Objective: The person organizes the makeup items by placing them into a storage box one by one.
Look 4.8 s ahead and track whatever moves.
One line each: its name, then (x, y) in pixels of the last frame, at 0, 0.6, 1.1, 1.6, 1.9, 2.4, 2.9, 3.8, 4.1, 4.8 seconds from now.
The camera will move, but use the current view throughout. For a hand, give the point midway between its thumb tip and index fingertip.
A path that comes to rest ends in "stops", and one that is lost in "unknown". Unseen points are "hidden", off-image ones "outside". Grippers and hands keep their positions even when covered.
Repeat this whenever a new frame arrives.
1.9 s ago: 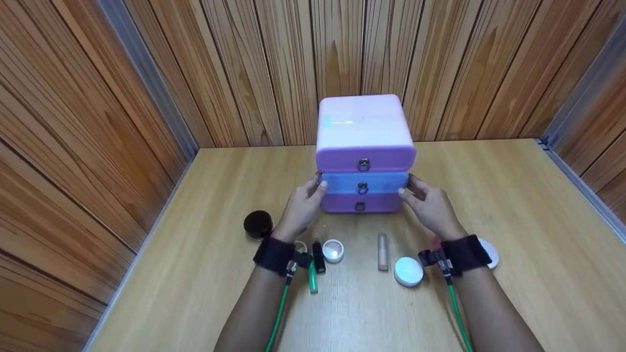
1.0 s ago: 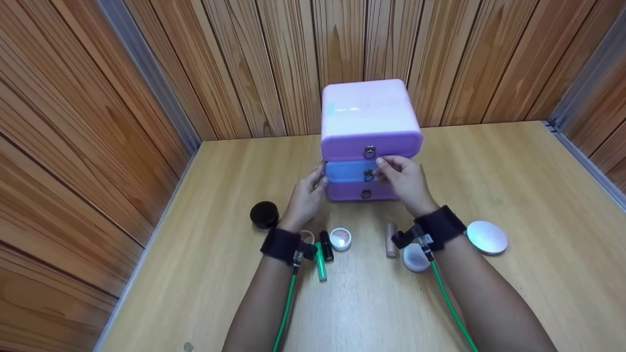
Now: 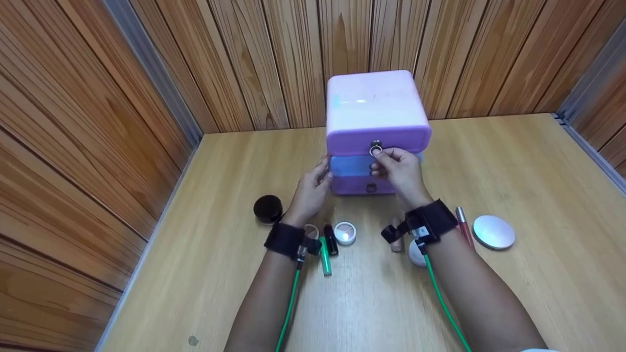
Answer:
purple drawer with ring pull: (378, 141) (380, 154) (381, 165) (382, 176) stops
right hand: (379, 154) (381, 172) (383, 190) (385, 204) (387, 207) (393, 211) (428, 223) (477, 243) (473, 247) (472, 247)

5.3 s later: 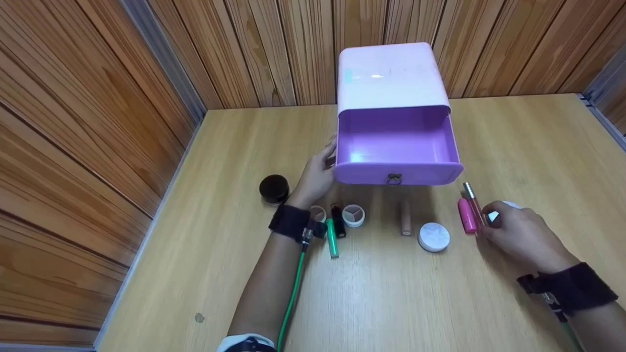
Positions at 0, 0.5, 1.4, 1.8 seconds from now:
red lip gloss with silver cap: (475, 207) (483, 192) (421, 127) (382, 134)
right hand: (487, 224) (495, 208) (440, 146) (404, 146)

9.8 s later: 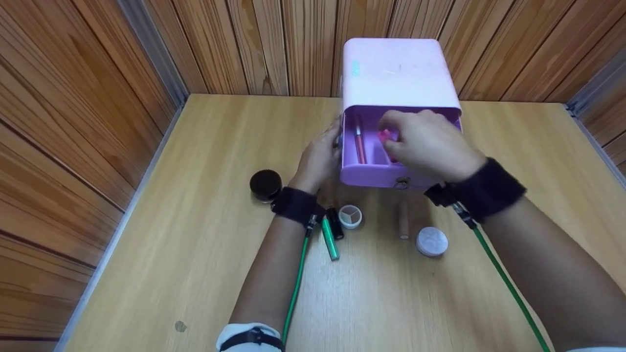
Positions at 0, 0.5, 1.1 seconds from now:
pink lip balm tube: (386, 144) (372, 152) (374, 155)
right hand: (383, 138) (382, 153) (391, 145)

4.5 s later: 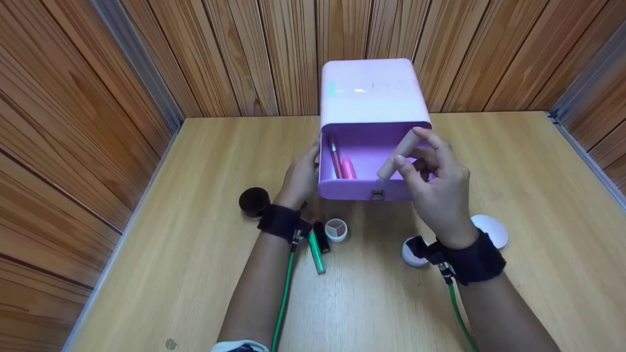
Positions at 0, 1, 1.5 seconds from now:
beige lipstick tube: (398, 154) (365, 165) (361, 167)
right hand: (412, 145) (366, 156) unknown

